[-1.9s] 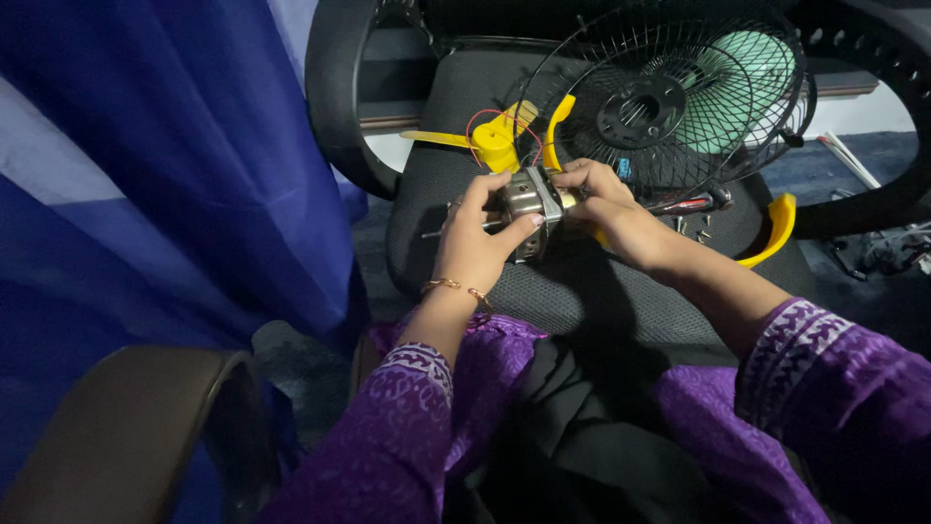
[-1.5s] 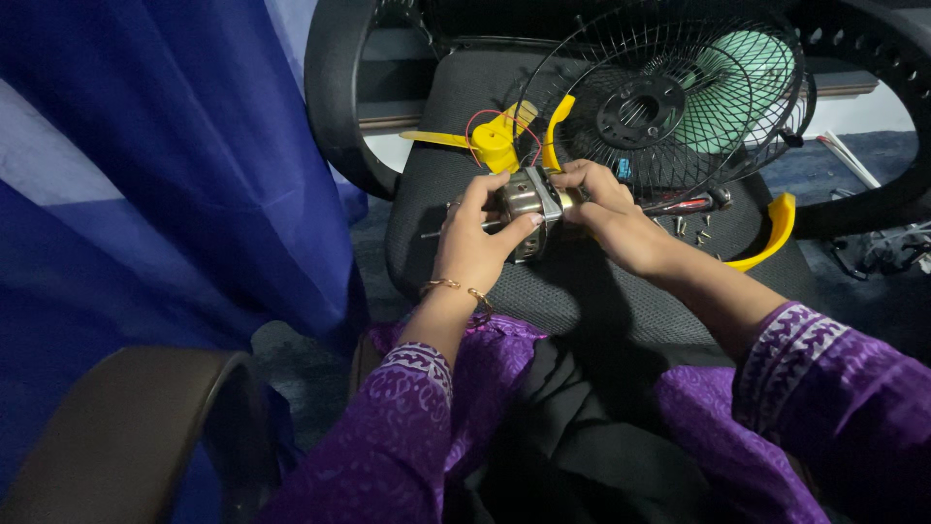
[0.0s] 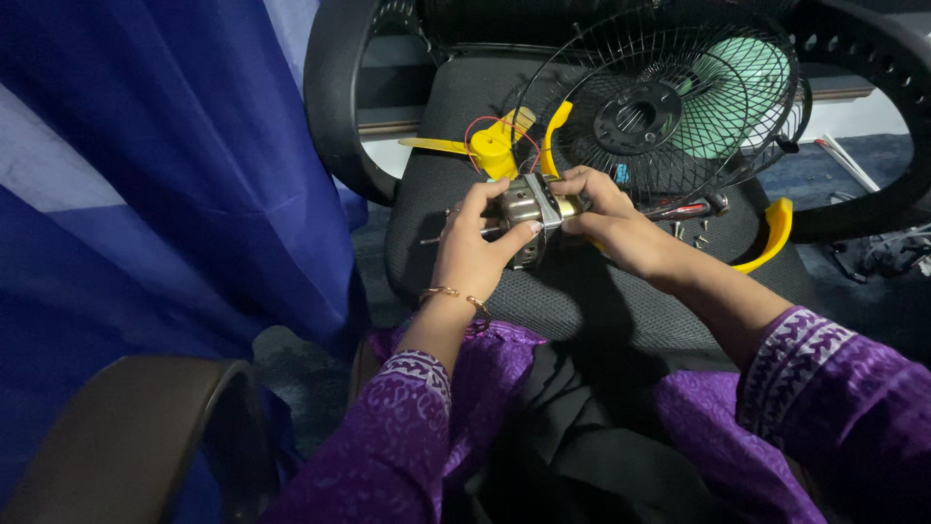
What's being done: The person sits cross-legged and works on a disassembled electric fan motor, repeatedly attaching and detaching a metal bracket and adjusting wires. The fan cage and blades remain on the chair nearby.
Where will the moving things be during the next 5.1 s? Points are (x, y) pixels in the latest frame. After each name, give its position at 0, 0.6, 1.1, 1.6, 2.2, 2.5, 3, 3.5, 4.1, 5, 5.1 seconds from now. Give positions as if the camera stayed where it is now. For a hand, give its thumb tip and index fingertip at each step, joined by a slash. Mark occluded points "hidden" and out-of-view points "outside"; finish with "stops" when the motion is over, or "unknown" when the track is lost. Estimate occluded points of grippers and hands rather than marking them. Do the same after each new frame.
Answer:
left hand: (536, 229)/(506, 183) (535, 230)/(507, 184) (534, 229)/(506, 183) (535, 228)/(505, 183) (536, 230)/(508, 185) (536, 230)/(509, 185) (534, 228)/(506, 183) (536, 231)/(506, 186) (534, 229)/(506, 185) (544, 279)/(507, 171) (545, 278)/(507, 170)
right hand: (572, 227)/(552, 193) (574, 228)/(553, 194) (569, 228)/(551, 194) (569, 225)/(555, 193) (573, 221)/(553, 193) (574, 217)/(556, 193) (570, 215)/(556, 192) (573, 216)/(559, 195) (574, 217)/(558, 191) (582, 250)/(562, 179) (584, 253)/(570, 178)

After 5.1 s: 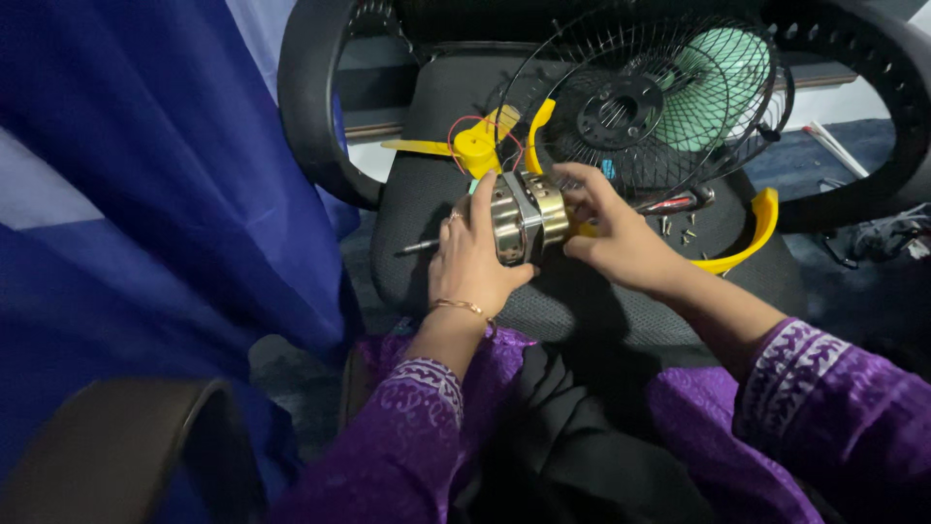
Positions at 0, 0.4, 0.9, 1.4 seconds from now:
metal fan motor: (524, 215) (529, 211) (551, 213) (537, 237)
left hand: (531, 278)/(487, 171) (534, 251)/(494, 170) (541, 183)/(537, 196) (537, 193)/(495, 204)
right hand: (568, 251)/(551, 176) (586, 233)/(562, 180) (610, 196)/(577, 163) (571, 199)/(549, 190)

